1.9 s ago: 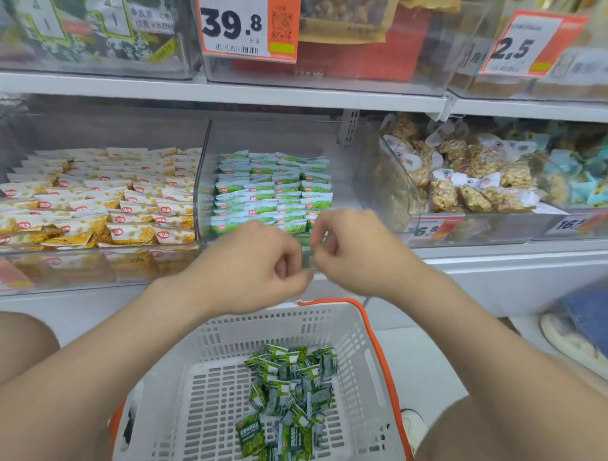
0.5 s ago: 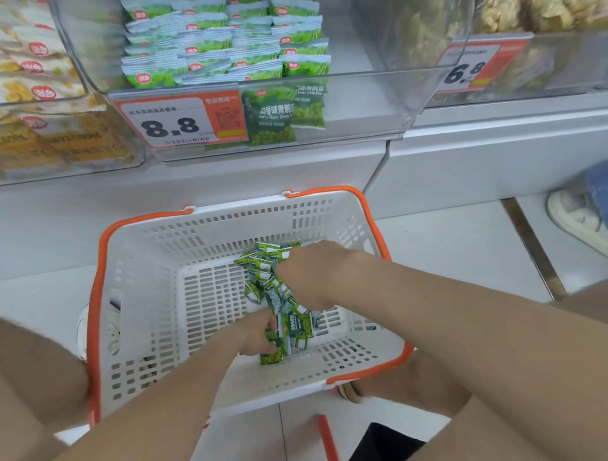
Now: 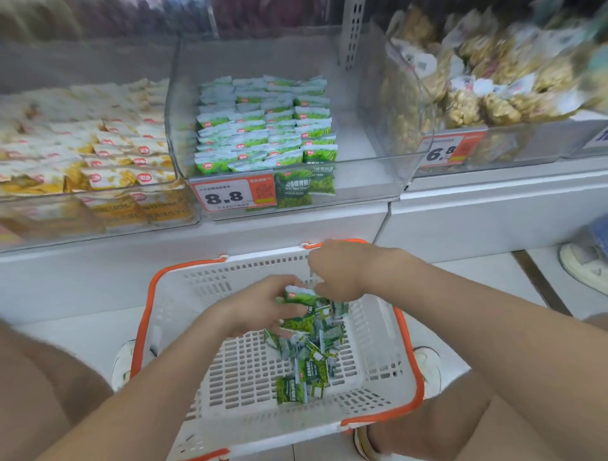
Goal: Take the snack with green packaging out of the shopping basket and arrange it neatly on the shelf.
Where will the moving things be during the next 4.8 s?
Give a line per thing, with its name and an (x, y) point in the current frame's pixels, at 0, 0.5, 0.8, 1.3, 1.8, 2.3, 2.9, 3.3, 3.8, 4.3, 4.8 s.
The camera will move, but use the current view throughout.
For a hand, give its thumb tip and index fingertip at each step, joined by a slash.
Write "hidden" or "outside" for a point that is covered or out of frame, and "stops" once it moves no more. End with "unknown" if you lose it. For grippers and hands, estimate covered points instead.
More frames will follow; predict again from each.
green snack packet: (299, 304) (308, 206) (341, 107) (324, 166) (318, 174) (320, 174) stops
green snack packet: hidden hidden hidden hidden hidden hidden hidden (288, 342) (305, 287) (315, 160) (350, 71)
left hand: (305, 310)/(308, 293) (310, 230)/(285, 192) (277, 162)/(275, 148) (292, 181)/(288, 184) (297, 189)/(288, 177) (307, 185)/(273, 191) (267, 323)/(268, 329) (281, 331)/(285, 337) (288, 277)/(298, 279) (297, 183)/(304, 187) (302, 112)/(293, 113)
right hand: (315, 282)/(322, 276) (308, 204)/(314, 200) (343, 105)/(343, 89) (329, 166)/(331, 154) (315, 184)/(328, 151) (317, 163)/(323, 178) (334, 292)/(326, 295) (317, 276)/(305, 274) (322, 297)/(304, 264) (295, 152)/(295, 125) (359, 81)/(366, 67)

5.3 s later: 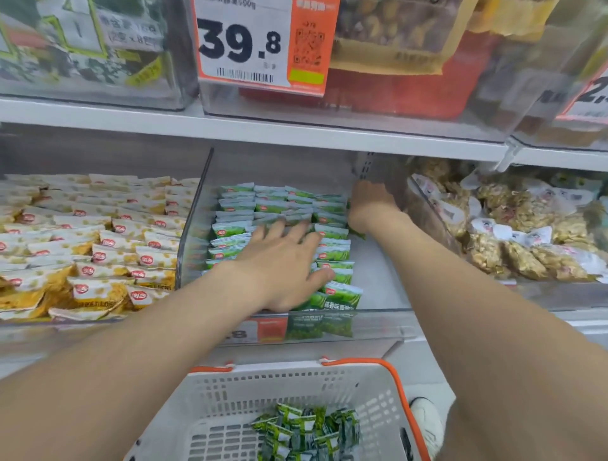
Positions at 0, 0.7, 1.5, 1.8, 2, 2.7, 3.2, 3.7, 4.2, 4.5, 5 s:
green snack packet: (353, 221) (348, 202) (360, 207) stops
green snack packet: hidden hidden outside outside outside (330, 452) (357, 335) (365, 236) (351, 209) (349, 204) (347, 205)
left hand: (332, 268)/(318, 232) (320, 264)/(307, 245) (297, 443)/(292, 445) (263, 446)/(268, 451) outside (309, 405)/(314, 415) (345, 342)/(349, 353) (336, 258)/(323, 251) (335, 282)/(330, 257) (333, 279)/(330, 258) (326, 275)/(326, 259)
right hand: (365, 216)/(361, 204) (358, 217)/(356, 211) (364, 453)/(364, 453) (356, 441)/(342, 440) (343, 432)/(334, 434) outside/(326, 404) (350, 290)/(353, 302) (353, 222)/(371, 235) (373, 215)/(369, 197) (370, 204)/(378, 178) (371, 208)/(372, 184)

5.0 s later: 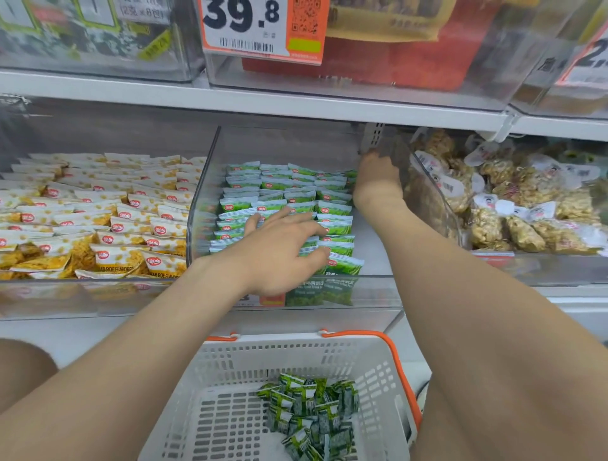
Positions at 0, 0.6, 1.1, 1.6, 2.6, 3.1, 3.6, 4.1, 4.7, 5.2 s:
green snack packet: (351, 183) (356, 194) (356, 194) (356, 194) (356, 194) (356, 194) (356, 194) hidden hidden hidden
green snack packet: hidden hidden hidden (277, 391) (342, 337) (348, 283) (376, 209) (354, 190) (356, 192) (362, 203)
left hand: (328, 244)/(329, 231) (339, 259)/(330, 271) (292, 373)/(288, 384) (267, 403)/(272, 393) (315, 347)/(343, 345) (347, 315)/(347, 301) (330, 240)/(318, 233) (330, 249)/(320, 225) (324, 240)/(322, 220) (327, 332)/(319, 336)
right hand: (375, 185)/(377, 161) (371, 252)/(364, 254) (366, 382)/(363, 387) (353, 388)/(341, 389) (352, 321)/(345, 313) (347, 275)/(351, 268) (387, 211)/(397, 203) (368, 199)/(376, 175) (379, 200)/(378, 192) (371, 329)/(377, 330)

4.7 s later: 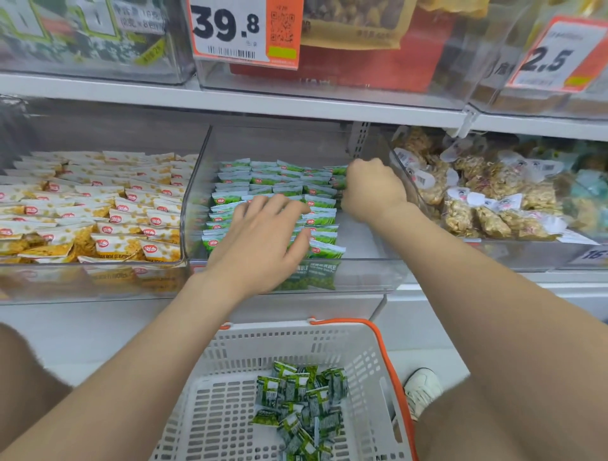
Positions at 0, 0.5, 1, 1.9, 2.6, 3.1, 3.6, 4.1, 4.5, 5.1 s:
green snack packet: (266, 417) (266, 417) (266, 417) (286, 370) (309, 280) (349, 205) (340, 193) (340, 187) (342, 190) (345, 194)
left hand: (307, 228)/(306, 210) (309, 311)/(302, 315) (276, 390)/(273, 399) (304, 376)/(296, 373) (305, 289)/(304, 311) (289, 238)/(294, 232) (314, 237)/(309, 218) (315, 237)/(307, 221) (315, 235)/(308, 228) (283, 367)/(277, 375)
right hand: (360, 193)/(359, 186) (350, 308)/(355, 308) (326, 373)/(323, 377) (330, 364)/(307, 361) (313, 289)/(324, 274) (345, 210)/(356, 198) (362, 198)/(357, 184) (351, 198)/(352, 187) (357, 204)/(344, 200) (346, 369)/(343, 374)

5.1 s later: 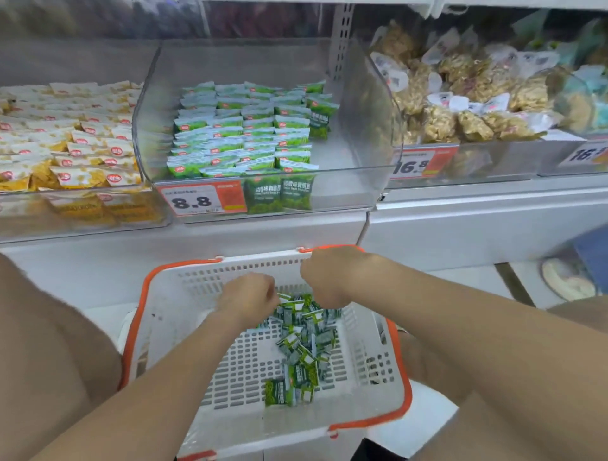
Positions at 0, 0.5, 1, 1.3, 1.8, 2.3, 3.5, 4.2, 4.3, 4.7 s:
green snack packet: hidden (281, 308) (277, 299) (286, 268) (286, 137) (301, 90) (318, 125) stops
left hand: (272, 290)/(266, 298) (267, 319)/(280, 294) (268, 286)/(269, 283) (274, 261)/(286, 258) (280, 167)/(294, 161) (281, 116)/(266, 109) (278, 153)/(280, 140) (249, 143)/(256, 134) (254, 150)/(257, 147) (277, 283)/(265, 283)
right hand: (325, 281)/(322, 286) (326, 282)/(319, 285) (312, 262)/(304, 264) (296, 286)/(280, 260) (283, 140)/(283, 132) (295, 88)/(305, 82) (318, 125)/(335, 101) (290, 159)/(317, 150) (294, 137)/(313, 137) (318, 272)/(321, 272)

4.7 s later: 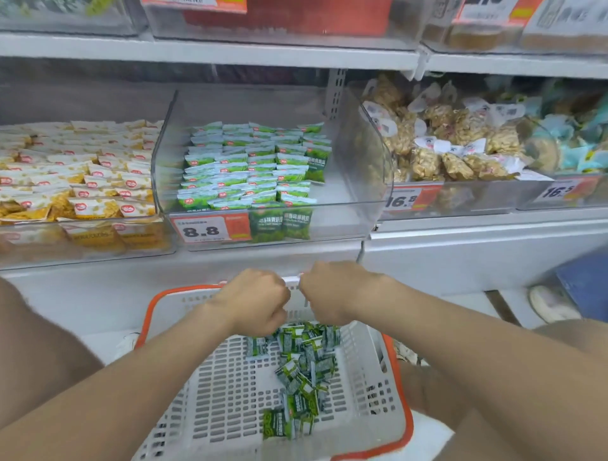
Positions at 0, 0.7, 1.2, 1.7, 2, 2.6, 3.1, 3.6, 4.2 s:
green snack packet: (270, 332) (275, 334) (284, 311) (305, 249) (306, 222) (319, 168) (312, 162) (317, 165) (317, 165)
left hand: (277, 310)/(265, 311) (268, 348)/(275, 343) (292, 313)/(285, 303) (307, 272)/(302, 253) (305, 248)/(297, 233) (281, 189)/(268, 183) (280, 190)/(271, 184) (271, 206)/(276, 210) (244, 363)/(269, 339)
right hand: (317, 300)/(320, 300) (314, 320)/(308, 323) (310, 301)/(288, 294) (309, 264)/(309, 250) (312, 226)/(316, 219) (334, 170)/(336, 162) (325, 168)/(326, 161) (313, 263)/(319, 264) (311, 323)/(304, 327)

